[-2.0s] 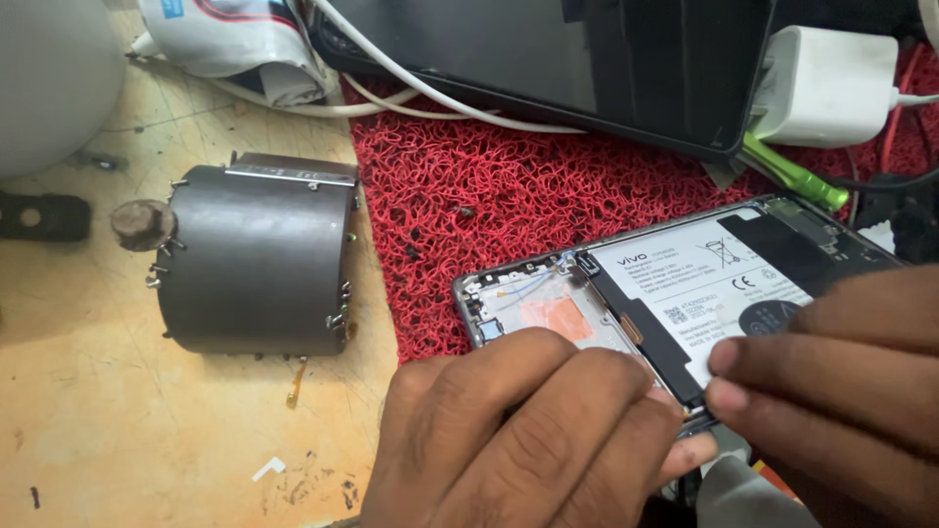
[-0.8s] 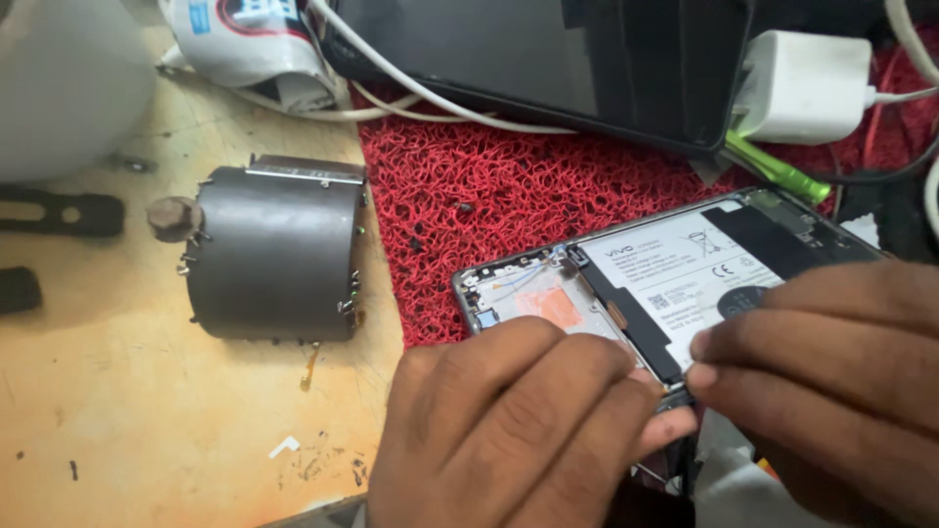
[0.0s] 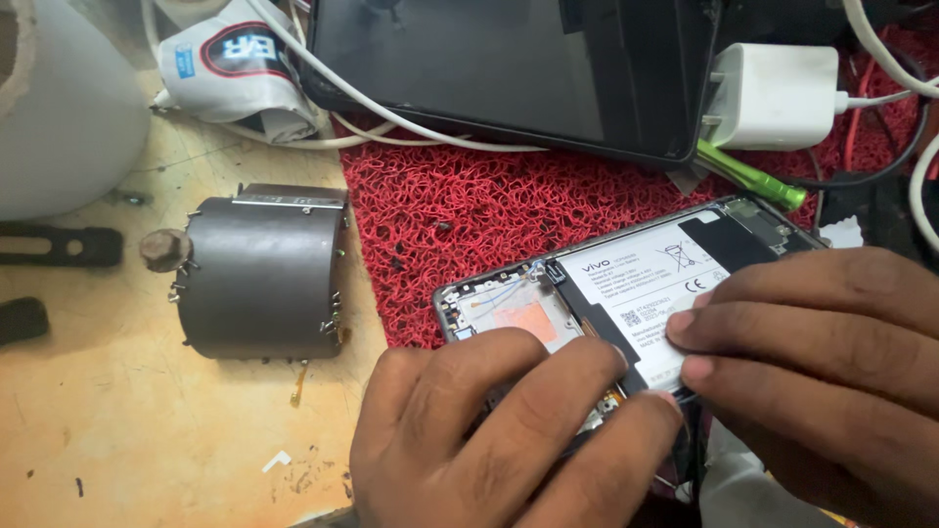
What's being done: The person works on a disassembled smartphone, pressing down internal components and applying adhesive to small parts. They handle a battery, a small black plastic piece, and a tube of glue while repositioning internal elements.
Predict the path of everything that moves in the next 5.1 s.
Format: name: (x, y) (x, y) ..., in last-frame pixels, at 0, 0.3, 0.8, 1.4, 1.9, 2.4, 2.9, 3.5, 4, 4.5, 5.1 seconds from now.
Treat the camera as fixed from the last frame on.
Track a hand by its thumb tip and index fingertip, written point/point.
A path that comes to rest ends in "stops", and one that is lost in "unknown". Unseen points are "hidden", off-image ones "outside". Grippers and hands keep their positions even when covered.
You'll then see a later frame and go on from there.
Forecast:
opened vivo smartphone with exposed battery: (640, 309) (641, 311) (645, 315) (652, 327) (657, 331) (651, 324) (648, 326) (653, 328) (651, 327) (653, 333) (610, 319)
left hand: (661, 435)/(657, 401) (643, 434)/(645, 390) (653, 436)/(651, 408) (657, 450)/(649, 409) (672, 467)/(619, 444) (669, 450)/(607, 431) (672, 447)/(597, 425) (667, 456)/(603, 426) (664, 451)/(597, 420) (670, 458)/(600, 436) (533, 454)/(517, 419)
right hand: (685, 406)/(690, 369) (683, 397)/(689, 366) (686, 414)/(699, 374) (685, 425)/(701, 385) (675, 445)/(693, 407) (673, 451)/(672, 409) (687, 464)/(683, 406) (691, 467)/(681, 421) (690, 455)/(661, 402) (682, 450)/(668, 388) (667, 444)/(624, 393)

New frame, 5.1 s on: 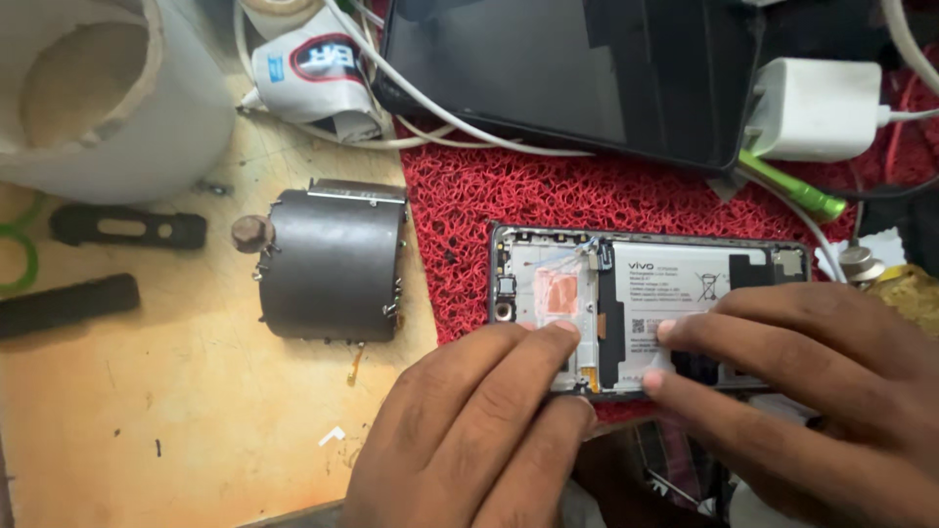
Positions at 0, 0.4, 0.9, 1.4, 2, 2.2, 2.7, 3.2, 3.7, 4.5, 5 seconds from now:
opened vivo smartphone with exposed battery: (651, 314) (648, 312) (682, 301) (651, 309) (648, 318) (647, 314) (612, 368) (631, 326) (628, 316) (626, 307) (625, 308)
left hand: (581, 427)/(569, 392) (585, 414)/(581, 400) (574, 423)/(569, 395) (551, 407)/(544, 385) (533, 435)/(534, 385) (539, 421)/(546, 376) (530, 430)/(524, 406) (543, 424)/(545, 393) (536, 421)/(544, 379) (540, 431)/(545, 373) (545, 422)/(549, 367)
right hand: (699, 441)/(659, 388) (696, 440)/(632, 390) (707, 414)/(731, 392) (667, 392)/(719, 387) (648, 377)/(698, 380) (638, 380)/(693, 383) (631, 366)/(670, 380) (647, 397)/(638, 249) (635, 381)/(640, 236) (609, 373)/(658, 230) (617, 376)/(657, 230)

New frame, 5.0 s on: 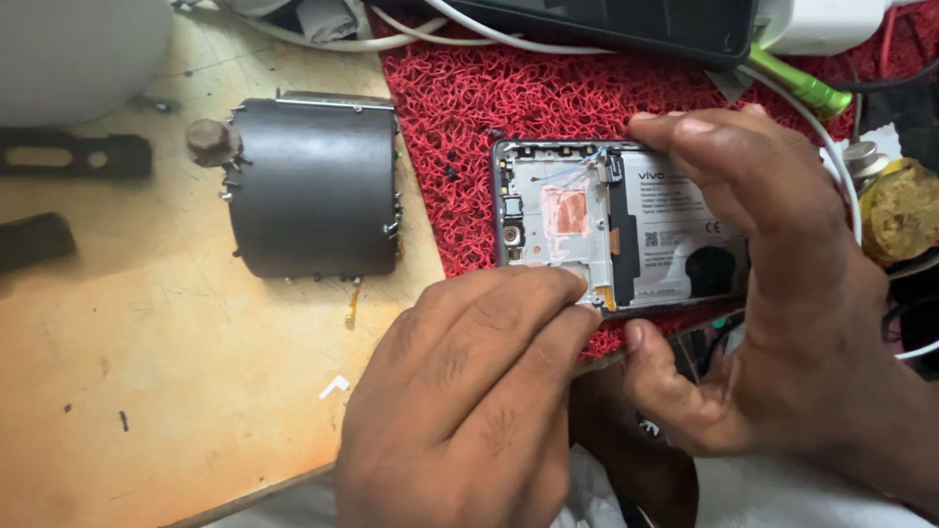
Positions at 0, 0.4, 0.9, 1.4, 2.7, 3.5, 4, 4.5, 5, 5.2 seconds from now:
opened vivo smartphone with exposed battery: (657, 229) (660, 232) (661, 232) (660, 228) (680, 250) (681, 249) (682, 248) (675, 256) (664, 257) (664, 257)
left hand: (569, 363)/(581, 298) (566, 377)/(579, 311) (575, 378)/(585, 313) (574, 369)/(592, 296) (616, 368)/(615, 190) (613, 379)/(614, 193) (612, 381)/(619, 198) (618, 383)/(618, 189) (609, 377)/(610, 184) (607, 380)/(608, 188)
right hand: (631, 312)/(703, 129) (653, 305)/(701, 134) (654, 305)/(714, 134) (647, 303)/(715, 136) (659, 339)/(746, 153) (660, 328)/(749, 143) (654, 328)/(746, 157) (687, 371)/(672, 276) (652, 403)/(647, 341) (640, 411)/(636, 340)

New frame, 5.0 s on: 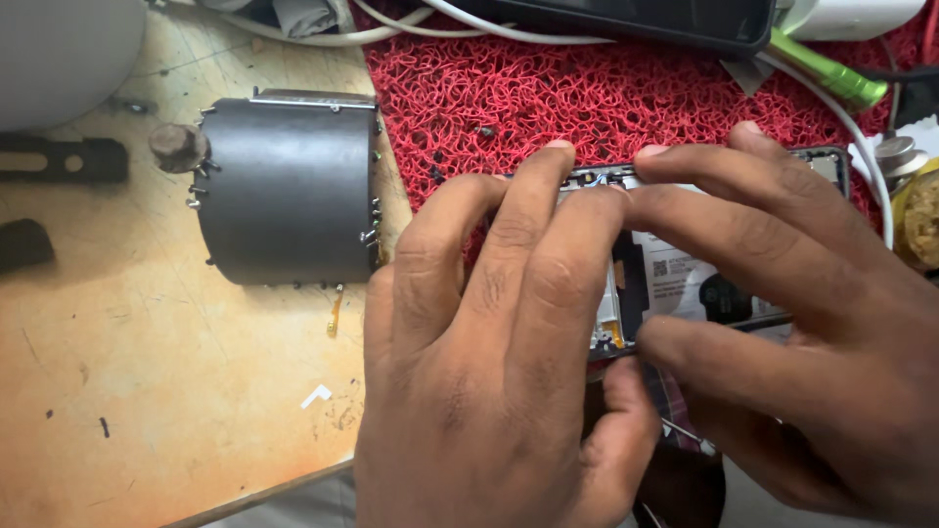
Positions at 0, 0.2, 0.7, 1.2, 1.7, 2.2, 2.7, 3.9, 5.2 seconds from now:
right hand: (658, 403)/(652, 340) (645, 410)/(640, 338) (640, 426)/(619, 343) (661, 403)/(630, 342) (647, 370)/(648, 310) (665, 364)/(651, 301) (802, 299)/(831, 299) (734, 411)/(677, 334) (754, 338)/(704, 278)

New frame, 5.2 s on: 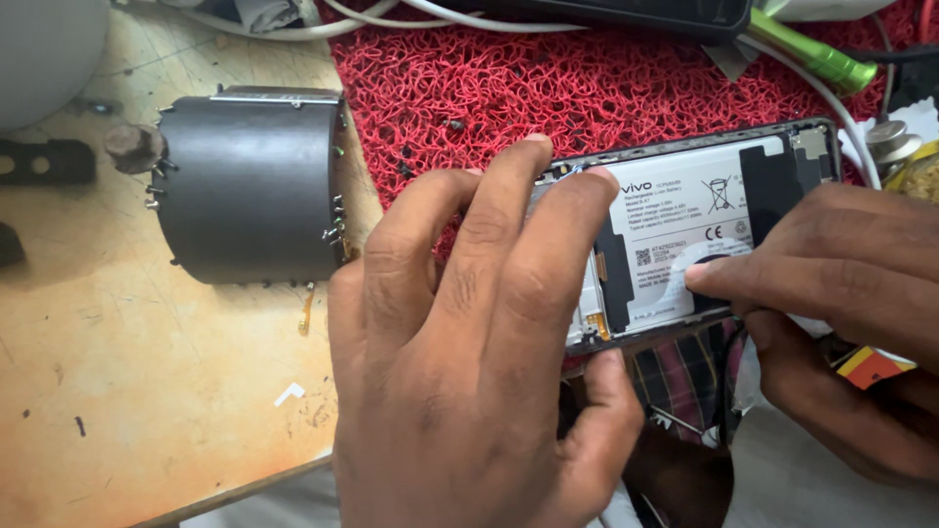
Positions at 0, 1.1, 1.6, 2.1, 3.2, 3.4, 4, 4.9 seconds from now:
opened vivo smartphone with exposed battery: (654, 239) (652, 248) (657, 244) (656, 244) (660, 253) (666, 255) (664, 252) (664, 245)
left hand: (598, 362)/(581, 178) (633, 362)/(581, 212) (608, 366)/(586, 201) (592, 371)/(591, 209) (599, 384)/(585, 215) (598, 383)/(581, 212) (606, 376)/(578, 220) (608, 358)/(583, 236)
right hand: (756, 331)/(700, 270) (698, 211)/(697, 191) (715, 354)/(693, 306) (735, 340)/(699, 304) (753, 249)/(726, 201) (743, 328)/(746, 184) (663, 350)/(749, 148) (683, 358)/(727, 262)

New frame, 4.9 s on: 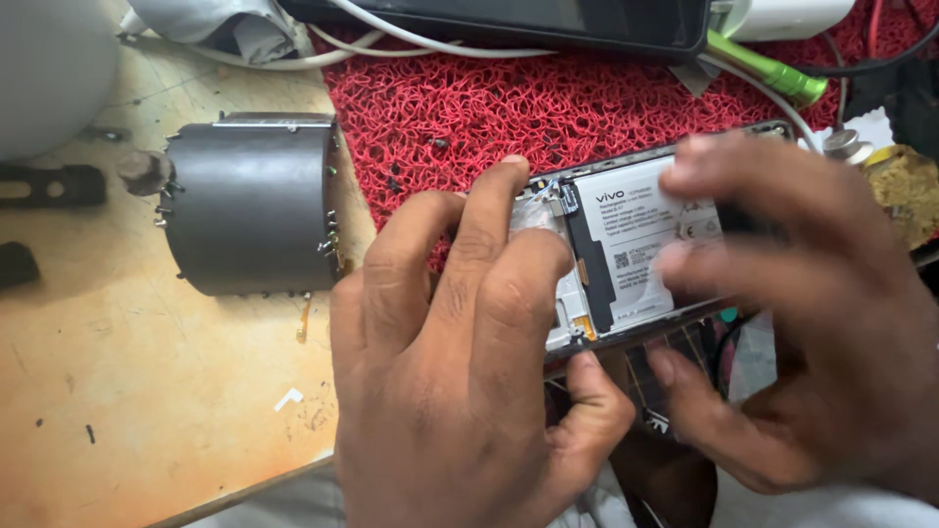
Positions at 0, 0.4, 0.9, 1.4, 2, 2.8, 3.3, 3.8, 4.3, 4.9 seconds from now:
opened vivo smartphone with exposed battery: (631, 248) (636, 247) (636, 268) (644, 260) (628, 260) (665, 315) stops
small thin black plastic piece: hidden hidden hidden hidden hidden (783, 241) (836, 247) (428, 431) (134, 456) (105, 474)
left hand: (583, 352)/(551, 236) (591, 364)/(552, 259) (628, 381)/(538, 237) (604, 386)/(553, 231) (573, 369)/(557, 209) (700, 497)/(675, 458) (729, 322)/(717, 315) (297, 498)/(290, 500) (161, 518)/(138, 464) outside
right hand: (654, 353)/(681, 259) (640, 370)/(655, 337) (648, 398)/(665, 350) (645, 375)/(670, 357) (650, 416)/(699, 382) (787, 259)/(815, 234) (811, 265)/(850, 229) (502, 381)/(502, 338) (228, 381)/(215, 358) (327, 105)/outside

